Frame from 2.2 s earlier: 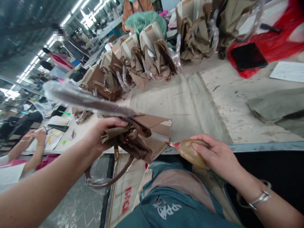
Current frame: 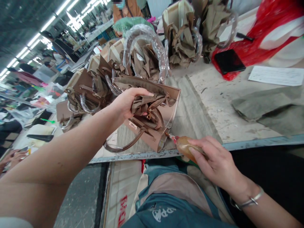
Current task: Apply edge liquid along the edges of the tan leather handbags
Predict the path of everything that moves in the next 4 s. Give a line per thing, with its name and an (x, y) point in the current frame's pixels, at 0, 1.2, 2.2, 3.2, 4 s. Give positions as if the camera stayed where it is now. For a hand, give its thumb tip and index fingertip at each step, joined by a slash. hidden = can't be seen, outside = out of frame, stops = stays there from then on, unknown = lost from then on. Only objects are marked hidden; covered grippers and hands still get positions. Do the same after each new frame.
amber squeeze bottle with red nozzle: (189, 148) (190, 149) (195, 142) (195, 132) (211, 126)
right hand: (193, 152)/(187, 145) (196, 149)/(190, 142) (201, 144)/(195, 136) (202, 140)/(193, 133) (220, 135)/(217, 126)

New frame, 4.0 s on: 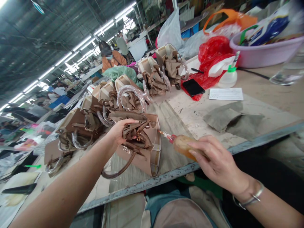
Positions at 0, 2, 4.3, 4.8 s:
tan leather handbag: (138, 141) (138, 140) hidden (112, 156)
amber squeeze bottle with red nozzle: (186, 146) (182, 135) hidden (204, 119)
right hand: (195, 153)/(189, 146) (190, 141)/(184, 135) unknown

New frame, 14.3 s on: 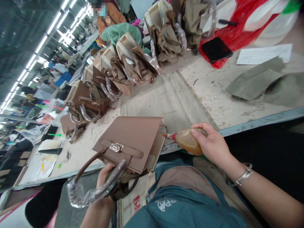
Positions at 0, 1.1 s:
left hand: (120, 162)/(122, 157) (113, 163)/(111, 160)

